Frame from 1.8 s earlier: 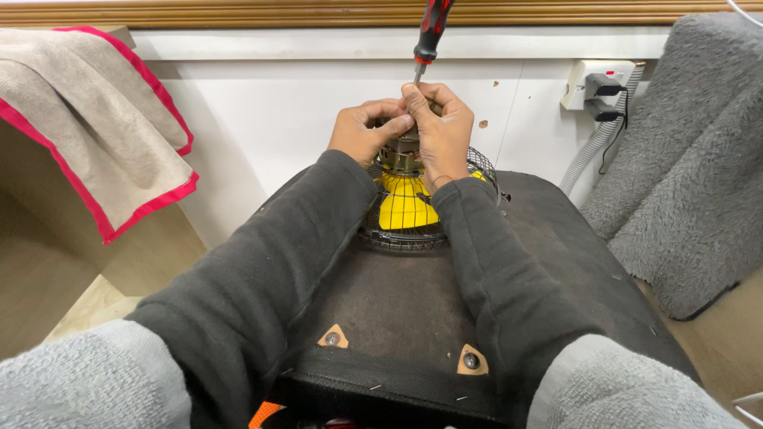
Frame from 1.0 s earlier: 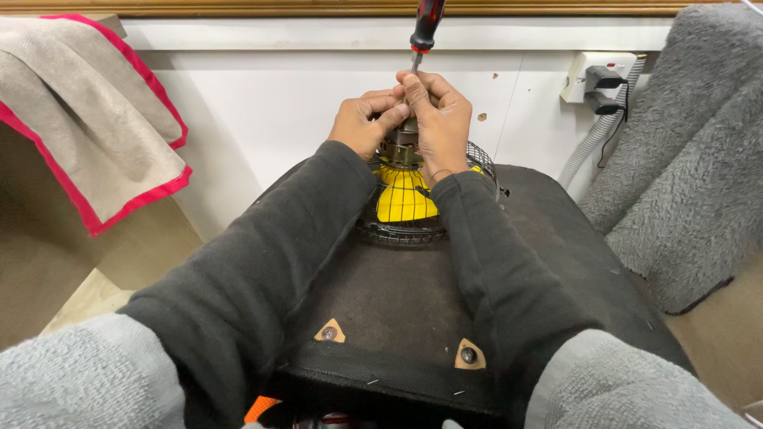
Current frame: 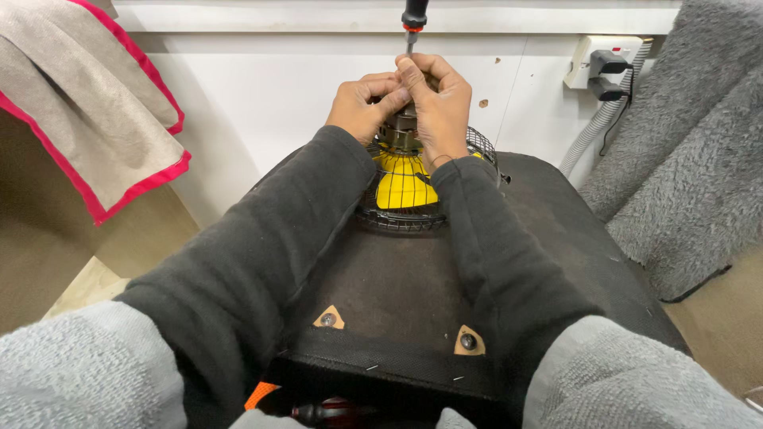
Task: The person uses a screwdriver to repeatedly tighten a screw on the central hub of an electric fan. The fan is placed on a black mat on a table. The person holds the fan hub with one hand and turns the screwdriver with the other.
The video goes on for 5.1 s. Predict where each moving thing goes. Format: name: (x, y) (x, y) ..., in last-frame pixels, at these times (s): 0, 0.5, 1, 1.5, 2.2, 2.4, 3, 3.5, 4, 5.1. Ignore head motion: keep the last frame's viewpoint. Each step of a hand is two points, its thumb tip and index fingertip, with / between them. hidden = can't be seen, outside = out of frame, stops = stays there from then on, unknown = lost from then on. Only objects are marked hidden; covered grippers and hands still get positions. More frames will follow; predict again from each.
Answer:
red and black screwdriver: (414, 25) (413, 25) (415, 26) (419, 26) (438, 31) (433, 31) (465, 36) (473, 53) (466, 54) (491, 47)
left hand: (406, 93)/(409, 87) (405, 93)/(409, 85) (405, 92)/(407, 88) (405, 92)/(408, 86) (407, 93)/(410, 86) (407, 95)/(409, 88) (404, 90)/(412, 92) (375, 81)/(382, 77) (374, 81)/(384, 79) (398, 72)/(392, 73)
right hand: (403, 62)/(402, 67) (404, 64)/(398, 60) (402, 63)/(397, 65) (407, 63)/(402, 65) (412, 59)/(407, 64) (408, 59)/(406, 65) (451, 52)/(433, 71) (464, 67)/(446, 86) (460, 69)/(441, 87) (483, 68)/(470, 87)

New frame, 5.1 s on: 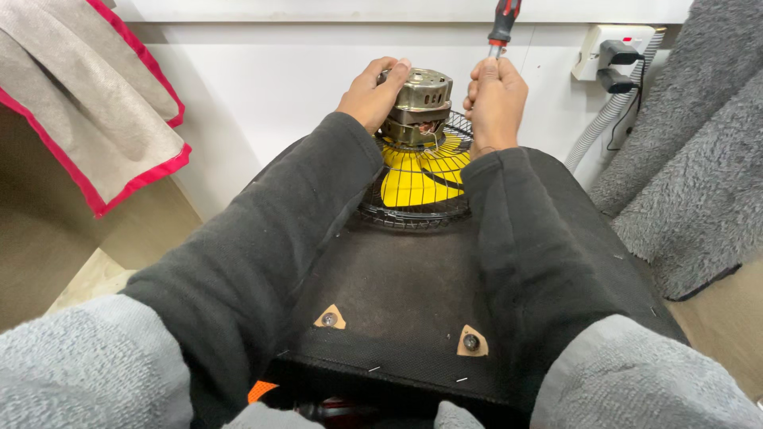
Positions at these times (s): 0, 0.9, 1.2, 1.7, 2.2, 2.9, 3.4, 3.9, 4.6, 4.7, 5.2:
red and black screwdriver: (498, 39) (507, 97) (494, 107) (503, 104) (505, 117) (527, 81) (483, 34) (455, 29) (448, 29) (434, 28) (437, 26)
left hand: (403, 65)/(396, 66) (329, 65)/(329, 71) (338, 103)/(342, 100) (348, 123)/(363, 119) (348, 124)/(344, 113) (400, 63)/(414, 67) (400, 72)/(418, 72) (412, 77)/(422, 77) (429, 104)/(419, 96) (430, 100)/(417, 98) (426, 96)/(425, 90)
right hand: (490, 61)/(476, 80) (512, 116)/(501, 123) (499, 122)/(489, 127) (509, 114)/(500, 129) (513, 126)/(508, 134) (522, 93)/(508, 98) (457, 50)/(443, 61) (435, 56)/(427, 67) (425, 60)/(437, 83) (418, 62)/(422, 72) (429, 65)/(422, 70)

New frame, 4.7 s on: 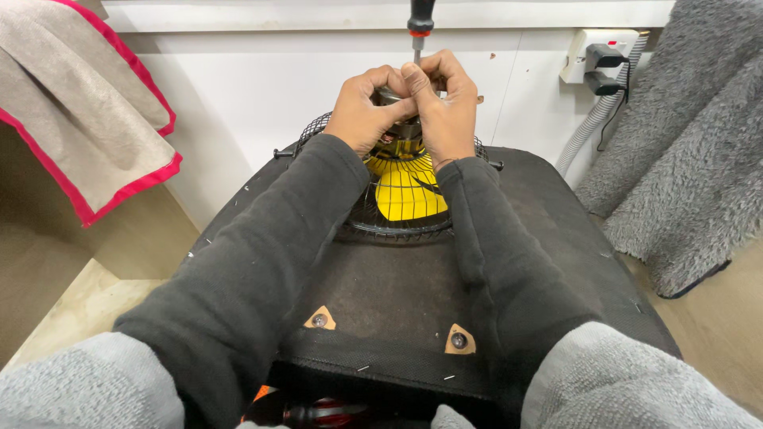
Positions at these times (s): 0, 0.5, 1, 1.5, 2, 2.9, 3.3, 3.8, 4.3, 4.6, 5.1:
left hand: (419, 103)/(406, 102) (415, 100)/(414, 94) (415, 100)/(421, 94) (417, 100)/(423, 93) (414, 100)/(417, 93) stops
right hand: (405, 66)/(409, 76) (416, 68)/(410, 74) (410, 70)/(408, 77) (411, 73)/(409, 75) (409, 72)/(411, 76) (418, 68)/(405, 75) (421, 68)/(403, 75) (418, 69)/(404, 75) (420, 67)/(403, 73) (413, 67)/(407, 73) (413, 70)/(403, 77)

